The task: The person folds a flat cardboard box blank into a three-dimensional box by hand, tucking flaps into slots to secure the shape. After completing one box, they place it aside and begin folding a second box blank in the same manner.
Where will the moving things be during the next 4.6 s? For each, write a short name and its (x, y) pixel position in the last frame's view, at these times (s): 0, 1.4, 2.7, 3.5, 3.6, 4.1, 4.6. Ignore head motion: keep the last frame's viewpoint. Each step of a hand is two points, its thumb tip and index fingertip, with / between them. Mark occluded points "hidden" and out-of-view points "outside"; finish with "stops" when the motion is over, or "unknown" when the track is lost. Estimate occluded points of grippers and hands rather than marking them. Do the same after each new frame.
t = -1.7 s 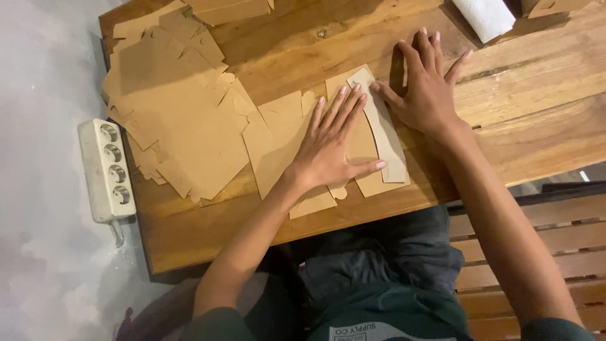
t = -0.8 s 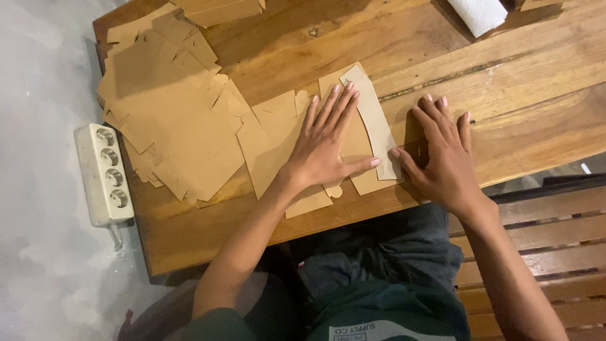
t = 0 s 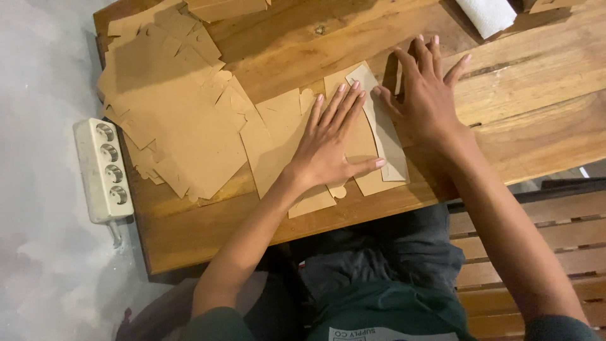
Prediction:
flat die-cut cardboard box blank: (323, 142) (322, 143) (320, 119) (325, 113) stops
left hand: (382, 162)/(364, 93) (386, 167)/(345, 84) (333, 97)/(310, 59) (377, 151)/(360, 92) (376, 152)/(359, 92) (376, 144)/(345, 78) (371, 149)/(350, 82)
right hand: (379, 88)/(394, 50) (416, 135)/(363, 114) (371, 160)/(377, 154) (392, 159)/(390, 148) (393, 154)/(410, 122) (378, 125)/(406, 82) (388, 155)/(416, 110)

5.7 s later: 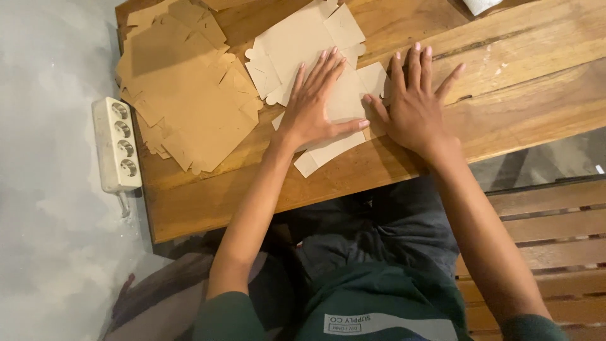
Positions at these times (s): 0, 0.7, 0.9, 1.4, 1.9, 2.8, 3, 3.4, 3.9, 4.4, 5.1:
left hand: (367, 124)/(346, 59) (367, 125)/(345, 59) (367, 125)/(346, 58) (368, 124)/(347, 59) (367, 124)/(346, 59) (368, 124)/(346, 58) (368, 124)/(345, 58) (367, 124)/(345, 59) (368, 124)/(345, 60) (368, 124)/(346, 59) (313, 148)/(296, 139)
right hand: (366, 94)/(398, 52) (384, 129)/(408, 88) (379, 123)/(408, 81) (367, 92)/(397, 52) (378, 122)/(406, 81) (369, 95)/(404, 53) (366, 90)/(399, 47) (378, 122)/(410, 79) (373, 117)/(406, 73) (361, 89)/(386, 50) (374, 138)/(346, 104)

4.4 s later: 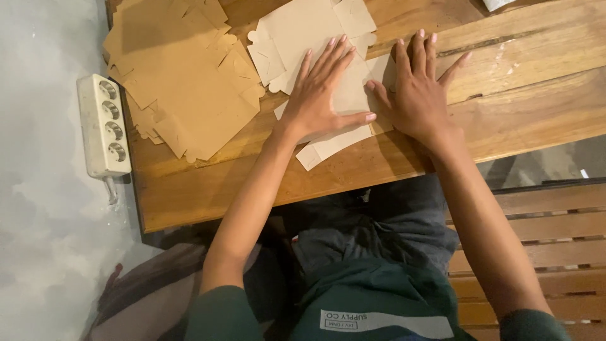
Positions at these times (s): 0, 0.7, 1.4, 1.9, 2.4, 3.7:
left hand: (374, 118)/(354, 48) (318, 141)/(300, 130) (320, 165)/(294, 150) (322, 158)/(309, 139) (313, 141)/(279, 120) (308, 133)/(264, 110)
right hand: (369, 81)/(396, 41) (379, 133)/(353, 96) (335, 133)/(340, 99) (331, 134)/(340, 100) (324, 144)/(340, 100) (328, 144)/(339, 98)

